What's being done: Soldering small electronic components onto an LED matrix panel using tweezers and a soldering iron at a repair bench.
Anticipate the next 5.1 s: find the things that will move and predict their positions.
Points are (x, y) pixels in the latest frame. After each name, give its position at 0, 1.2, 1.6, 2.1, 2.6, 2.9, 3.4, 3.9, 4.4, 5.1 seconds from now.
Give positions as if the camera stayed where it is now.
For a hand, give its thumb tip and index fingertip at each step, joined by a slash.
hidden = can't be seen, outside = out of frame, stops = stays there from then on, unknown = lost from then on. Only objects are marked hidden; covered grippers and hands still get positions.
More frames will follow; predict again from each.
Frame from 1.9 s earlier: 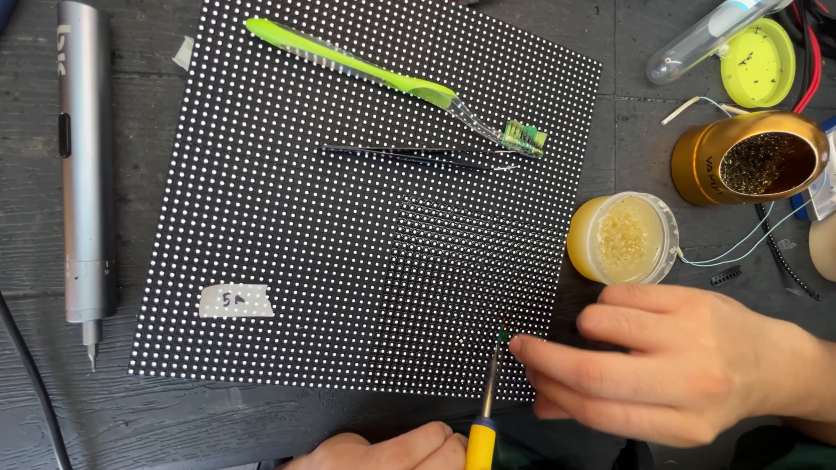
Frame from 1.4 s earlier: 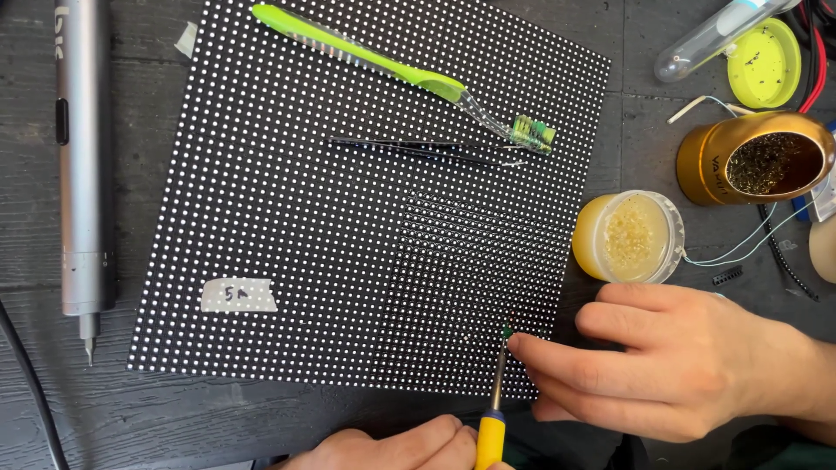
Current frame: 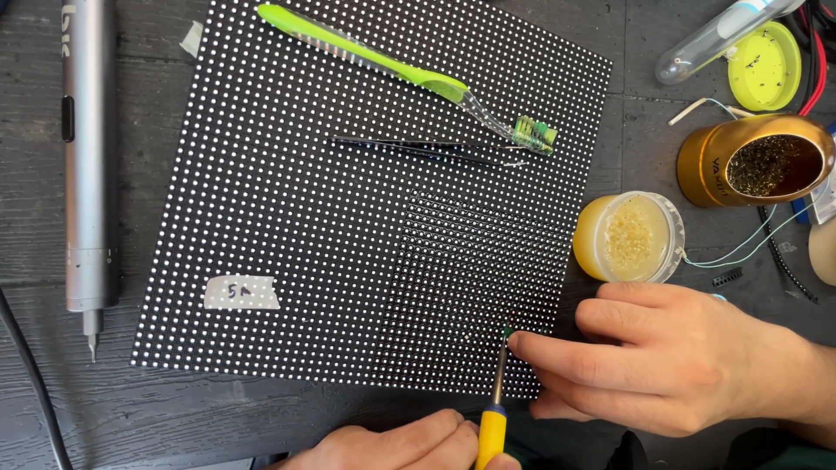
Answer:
yellow and blue soldering iron: (492, 430) (477, 423) (467, 407) (532, 453) outside outside hidden hidden hidden outside
left hand: (463, 454)/(500, 435) (468, 467)/(491, 451) outside/(469, 444) outside outside outside unknown
right hand: (530, 400)/(551, 362) (543, 427)/(552, 367) (573, 467)/(569, 386) outside (822, 235)/outside outside outside outside outside outside

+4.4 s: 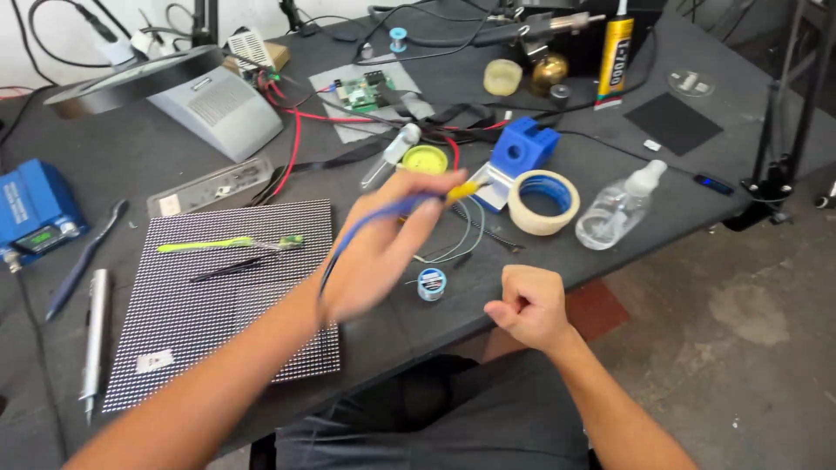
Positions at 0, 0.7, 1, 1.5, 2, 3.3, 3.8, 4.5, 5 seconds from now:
yellow and blue soldering iron: (428, 200) (489, 149) (489, 166) stops
black tweezers: (231, 269) (231, 269) (231, 269) (231, 269) (231, 269) (212, 280) (211, 281) (228, 297) (237, 315)
tiny silver wire piece: hidden hidden hidden hidden hidden (232, 314) (236, 315) (251, 323) hidden
left hand: (431, 204)/(456, 183) (500, 152)/(516, 143) (466, 170)/(503, 152) (185, 275)/(190, 253) (183, 293)/(179, 277) (195, 264)/(201, 262) (195, 263)/(199, 260) (218, 301)/(230, 291) (221, 317)/(231, 306)
right hand: (486, 304)/(521, 312) (513, 281)/(539, 304) (504, 283)/(523, 313) (500, 285)/(498, 300) (340, 357)/(344, 356) (413, 387)/(407, 368) (283, 358)/(300, 317) (281, 372)/(298, 314) (278, 372)/(297, 317)

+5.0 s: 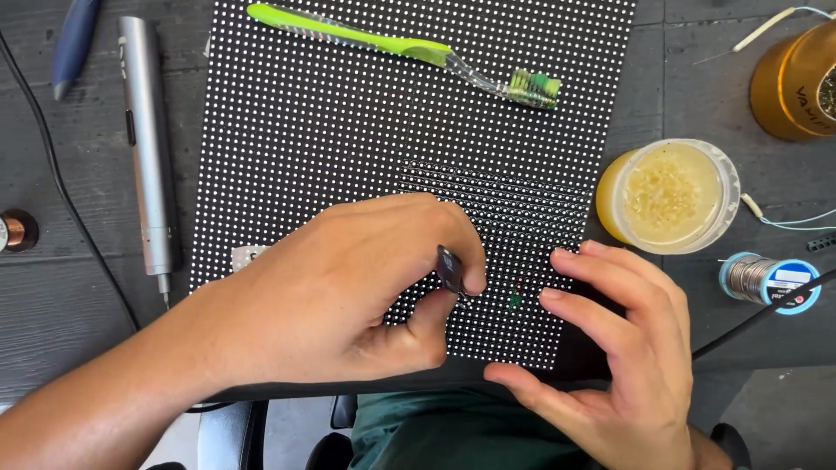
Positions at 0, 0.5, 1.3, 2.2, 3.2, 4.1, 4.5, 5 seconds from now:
black tweezers: (452, 272) (453, 276) hidden (698, 162) (473, 258) (440, 288) (441, 288) (455, 294)
left hand: (441, 297)/(469, 285) (449, 300)/(474, 286) outside unknown
right hand: (488, 371)/(552, 295) (491, 371)/(553, 296) outside outside (595, 388)/(602, 344) (541, 393)/(575, 323) (545, 391)/(576, 322) (541, 376)/(565, 329)

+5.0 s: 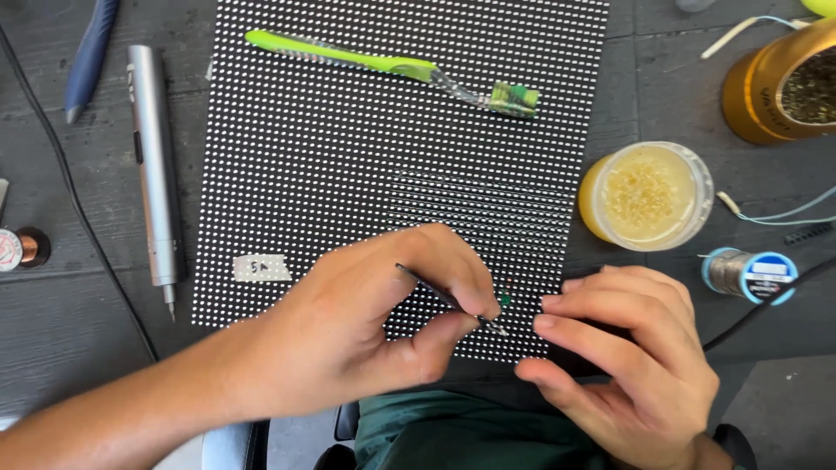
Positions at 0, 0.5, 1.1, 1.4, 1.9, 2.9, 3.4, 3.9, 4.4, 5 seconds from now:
black tweezers: (441, 294) (474, 280) (453, 297) (446, 331) (448, 390) (454, 395) (449, 378) (465, 343) (492, 347) (499, 356)
tiny silver wire piece: (496, 328) (530, 329) (532, 328) (533, 332) (543, 335) (545, 336) (548, 327) (527, 289) hidden hidden
left hand: (469, 319)/(470, 304) (501, 309)/(508, 288) (479, 325)/(488, 292) (493, 345)/(498, 323) (498, 369)/(506, 365) (503, 373)/(511, 369) (495, 370)/(505, 358) (504, 333)/(508, 318) (520, 324)/(528, 301) (520, 323)/(531, 302)
right hand: (523, 369)/(545, 323) (528, 328)/(542, 323) (532, 334)/(550, 326) (529, 336)/(555, 330) (533, 338)/(555, 328) (537, 338)/(557, 330) (523, 361)/(560, 322) (508, 379)/(560, 282) (508, 363)/(565, 272) (509, 362)/(561, 278)

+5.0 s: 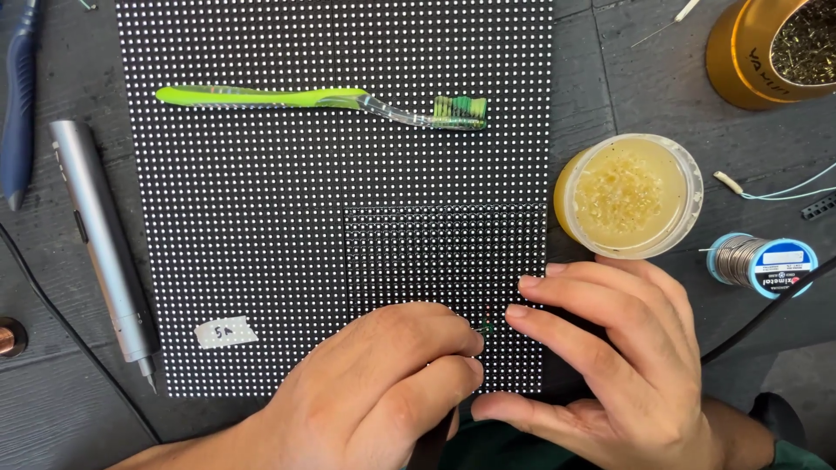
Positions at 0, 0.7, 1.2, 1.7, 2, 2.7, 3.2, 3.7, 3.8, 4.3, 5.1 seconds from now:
yellow and blue soldering iron: hidden hidden hidden hidden hidden hidden outside outside outside (648, 453) (683, 414)
black tweezers: (435, 437) (432, 434) (438, 434) (407, 406) (400, 346) (410, 369) (413, 360) (425, 315) (431, 306) (430, 331) (438, 354)
left hand: (461, 389)/(469, 365) (464, 390)/(471, 363) (470, 390)/(472, 366) (452, 386)/(463, 361) (438, 343)/(456, 340) (442, 395)/(461, 377) (446, 386)/(466, 368) (453, 342)/(472, 322) (455, 334)/(475, 311) (472, 328)/(473, 324) (478, 331)/(479, 320)
right hand: (475, 410)/(519, 311) (472, 408)/(518, 315) (474, 409)/(523, 314) (484, 426)/(522, 324) outside unknown

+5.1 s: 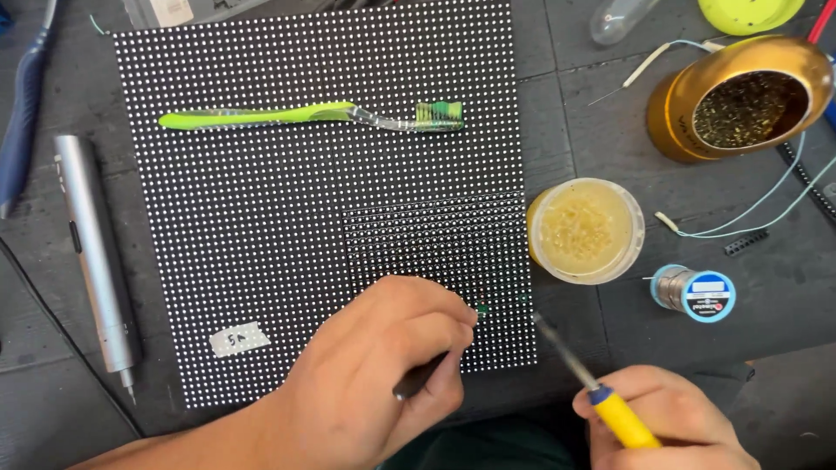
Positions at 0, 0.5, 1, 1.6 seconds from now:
yellow and blue soldering iron: (624, 423) (587, 415) (567, 420) (564, 421)
black tweezers: (426, 369) (434, 385) (437, 388) (451, 384)
left hand: (459, 350)/(461, 340) (471, 344)/(470, 338) (471, 340)/(469, 335) (474, 337)/(476, 330)
right hand: (605, 459)/(609, 467) (562, 456)/(563, 456) (548, 455)/(566, 429) (588, 435)/(554, 401)

